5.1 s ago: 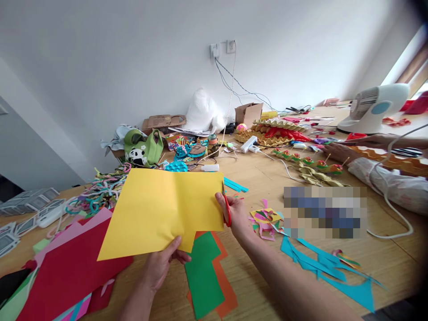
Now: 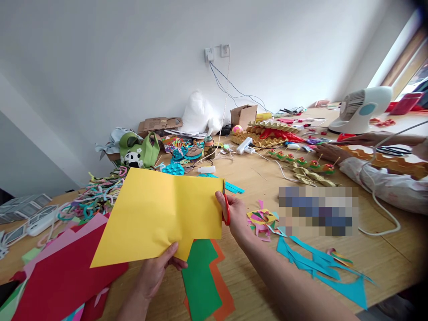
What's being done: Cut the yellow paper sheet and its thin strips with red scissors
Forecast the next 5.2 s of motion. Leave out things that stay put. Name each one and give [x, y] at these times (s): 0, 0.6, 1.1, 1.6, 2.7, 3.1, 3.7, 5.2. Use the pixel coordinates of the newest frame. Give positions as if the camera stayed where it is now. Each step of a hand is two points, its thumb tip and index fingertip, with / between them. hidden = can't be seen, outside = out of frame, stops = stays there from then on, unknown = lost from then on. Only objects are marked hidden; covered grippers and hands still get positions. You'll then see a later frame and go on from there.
yellow paper sheet: [159, 216] [161, 217] [160, 214] [156, 213] [117, 214] [112, 216] [118, 213] [135, 212]
red scissors: [226, 202] [227, 202] [226, 202] [225, 205] [211, 219] [238, 193] [207, 219] [215, 207]
left hand: [180, 244]/[180, 244] [180, 244]/[179, 244] [180, 243]/[179, 242] [175, 240]/[174, 238] [151, 234]/[155, 233] [143, 234]/[145, 233] [152, 234]/[157, 234] [157, 239]/[159, 237]
right hand: [217, 193]/[216, 208] [217, 193]/[216, 206] [216, 192]/[220, 208] [215, 194]/[221, 208] [202, 218]/[212, 217] [227, 192]/[228, 191] [211, 217]/[209, 219] [201, 212]/[202, 209]

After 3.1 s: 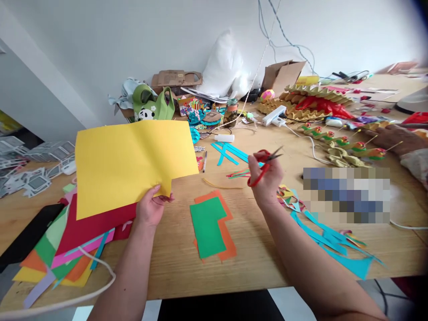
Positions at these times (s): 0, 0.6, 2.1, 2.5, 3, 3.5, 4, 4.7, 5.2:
yellow paper sheet: [134, 164] [140, 162] [156, 164] [142, 165] [148, 180] [147, 198] stops
red scissors: [263, 163] [221, 185] [234, 174] [232, 183] [219, 192] [231, 178] [231, 179] [233, 175] [235, 174]
thin yellow paper strip: [221, 187] hidden hidden hidden [210, 182] [215, 185] [214, 179] [213, 175] [215, 173]
left hand: [160, 187]/[162, 186] [169, 188]/[173, 189] [173, 193]/[174, 192] [164, 188]/[167, 187] [172, 188]/[175, 189] [188, 203]/[198, 203] [220, 176]/[217, 177] [205, 159]/[202, 161] [200, 155]/[196, 156]
right hand: [251, 161]/[251, 160] [225, 184]/[222, 185] [219, 176]/[219, 175] [219, 184]/[224, 181] [217, 191]/[215, 191] [218, 187]/[220, 182] [216, 186]/[221, 180] [219, 180]/[225, 178] [221, 178]/[225, 176]

